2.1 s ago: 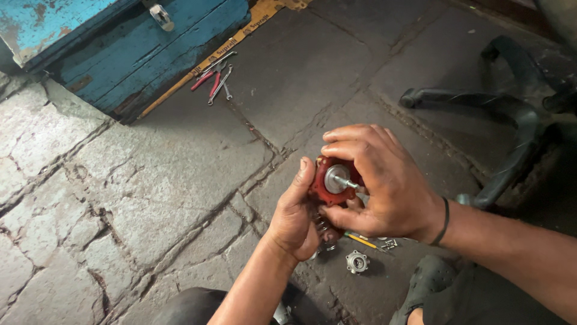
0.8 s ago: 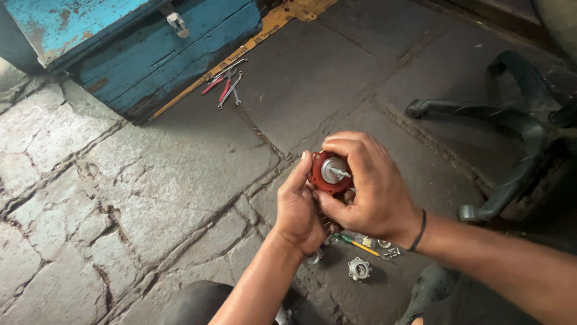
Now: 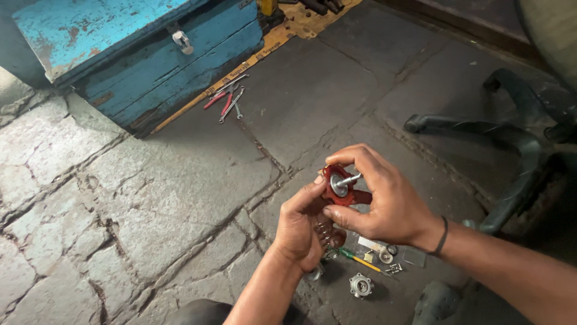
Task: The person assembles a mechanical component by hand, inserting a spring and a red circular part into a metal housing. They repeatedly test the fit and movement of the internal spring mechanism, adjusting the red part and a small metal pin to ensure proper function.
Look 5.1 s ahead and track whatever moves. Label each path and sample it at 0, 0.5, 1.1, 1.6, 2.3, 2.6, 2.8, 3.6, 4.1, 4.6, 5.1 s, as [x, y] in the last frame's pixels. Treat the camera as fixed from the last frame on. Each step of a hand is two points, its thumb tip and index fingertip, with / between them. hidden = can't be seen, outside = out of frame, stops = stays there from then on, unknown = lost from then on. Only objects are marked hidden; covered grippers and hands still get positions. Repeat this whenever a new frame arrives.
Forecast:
metal coil spring: [324, 237] [322, 242] [320, 240] [320, 240] [324, 243] [324, 242] [324, 242] [320, 235] [317, 238] stops
left hand: [317, 176]/[346, 184] [329, 185]/[345, 181] [318, 184]/[345, 178] [313, 183]/[343, 178] [319, 185]/[346, 176] [320, 186]/[348, 174] [318, 181]/[347, 180] [304, 170]/[352, 189] [323, 181]/[334, 180] [308, 177]/[321, 173] [315, 182]/[324, 178]
right hand: [333, 211]/[332, 163] [340, 209]/[330, 167] [337, 213]/[331, 170] [335, 214]/[330, 172] [340, 217]/[334, 174] [338, 218]/[334, 177] [336, 220]/[331, 177] [354, 168]/[345, 164] [356, 165]/[347, 162] [355, 165]/[345, 152] [335, 204]/[336, 156]

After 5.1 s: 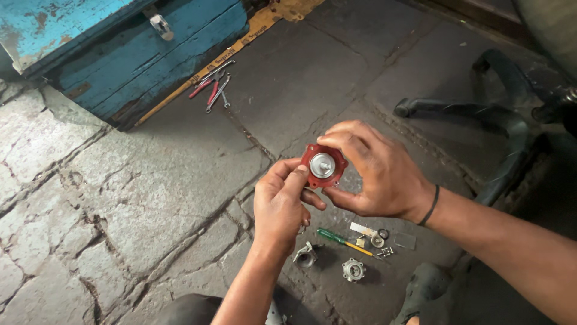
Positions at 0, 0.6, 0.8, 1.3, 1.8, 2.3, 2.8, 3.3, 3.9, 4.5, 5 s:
red diaphragm with metal disc and pin: [323, 165] [330, 165] [334, 163] [332, 179] [327, 182] [321, 178] [327, 174] [315, 169] [321, 165] [323, 167] [321, 175]
metal coil spring: [303, 225] [305, 229] [303, 220] [309, 227] [313, 227] [315, 230] [315, 225] [307, 218] hidden hidden hidden
left hand: [302, 167]/[313, 163] [307, 164]/[320, 168] [296, 158]/[321, 165] [305, 186]/[340, 162] [302, 179]/[340, 166] [289, 173]/[335, 159] [296, 171]/[333, 163] [281, 152]/[331, 159] [304, 166]/[317, 157] [308, 165]/[320, 156] [305, 160]/[308, 158]
right hand: [324, 189]/[323, 139] [325, 189]/[327, 140] [332, 187]/[333, 136] [333, 209]/[333, 150] [320, 213]/[331, 151] [316, 225]/[332, 146] [318, 198]/[332, 141] [344, 154]/[336, 130] [343, 148]/[333, 145] [341, 151]/[333, 144] [339, 171]/[331, 153]

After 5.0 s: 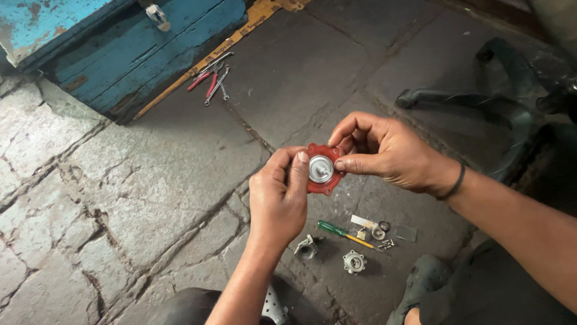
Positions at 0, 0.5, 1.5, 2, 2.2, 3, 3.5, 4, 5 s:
red diaphragm with metal disc and pin: [321, 169] [318, 173] [313, 153] [308, 150] [310, 150] [323, 150] [326, 155] stops
left hand: [305, 153]/[308, 152] [301, 153]/[305, 155] [328, 174]/[288, 126] [325, 170]/[282, 122] [327, 172]/[282, 123] [334, 172]/[299, 133] [318, 165]/[318, 160] [311, 163]/[316, 160] [302, 159]/[312, 157]
right hand: [340, 165]/[332, 146] [339, 170]/[336, 156] [342, 154]/[336, 141] [340, 152]/[331, 138] [338, 154]/[333, 137] [349, 143]/[342, 138] [347, 143]/[337, 147] [346, 138]/[334, 145] [346, 141]/[334, 151]

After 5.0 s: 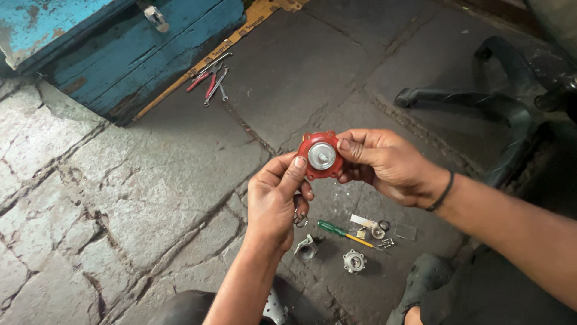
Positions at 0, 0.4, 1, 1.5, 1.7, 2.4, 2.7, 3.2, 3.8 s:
red diaphragm with metal disc and pin: [322, 156] [321, 156] [323, 163] [320, 155] [327, 158] [335, 158] [331, 159] [315, 155] [324, 137]
left hand: [301, 161]/[311, 158] [303, 160]/[310, 156] [303, 160]/[314, 160] [305, 161]/[311, 157] [311, 163]/[317, 159] [314, 171]/[322, 163] [309, 169]/[318, 162] [299, 165]/[301, 161] [301, 170]/[293, 144]
right hand: [344, 142]/[332, 152] [343, 141]/[332, 150] [343, 148]/[329, 154] [338, 147]/[329, 123] [329, 188]/[322, 127] [321, 180]/[324, 135] [324, 182]/[322, 133] [334, 155]/[338, 160] [345, 138]/[343, 135]

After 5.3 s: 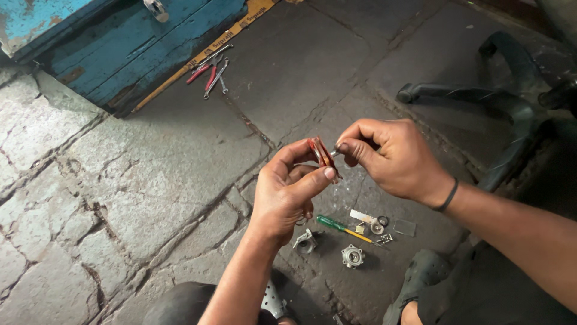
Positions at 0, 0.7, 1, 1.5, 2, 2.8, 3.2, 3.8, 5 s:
red diaphragm with metal disc and pin: [325, 160] [320, 159] [318, 161] [320, 165] [318, 172] [315, 172] [320, 166] [318, 153] [318, 155]
left hand: [329, 171]/[318, 144] [322, 170]/[314, 146] [311, 170]/[317, 146] [319, 176]/[318, 146] [315, 185]/[314, 151] [317, 187]/[313, 148] [323, 183]/[318, 144] [314, 161]/[305, 147] [303, 159]/[297, 159]
right hand: [342, 143]/[339, 146] [336, 146]/[340, 145] [332, 153]/[340, 147] [335, 160]/[337, 168] [330, 179]/[335, 172] [330, 182]/[330, 171] [335, 170]/[333, 157] [343, 156]/[328, 144] [337, 157]/[331, 138]

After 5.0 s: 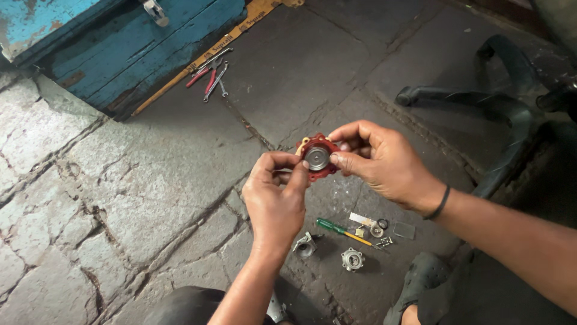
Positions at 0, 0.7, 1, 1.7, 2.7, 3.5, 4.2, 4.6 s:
red diaphragm with metal disc and pin: [318, 157] [324, 156] [323, 156] [330, 162] [326, 173] [326, 169] [330, 173] [331, 171]
left hand: [303, 161]/[297, 162] [308, 164]/[303, 158] [310, 162]/[305, 154] [307, 162]/[306, 159] [311, 172]/[306, 167] [314, 168]/[310, 153] [320, 171]/[317, 164] [328, 168]/[323, 162]
right hand: [337, 159]/[331, 140] [339, 150]/[339, 136] [341, 150]/[342, 140] [345, 147]/[341, 138] [327, 172]/[334, 158] [337, 155]/[331, 154] [342, 169]/[342, 165] [336, 166]/[341, 161]

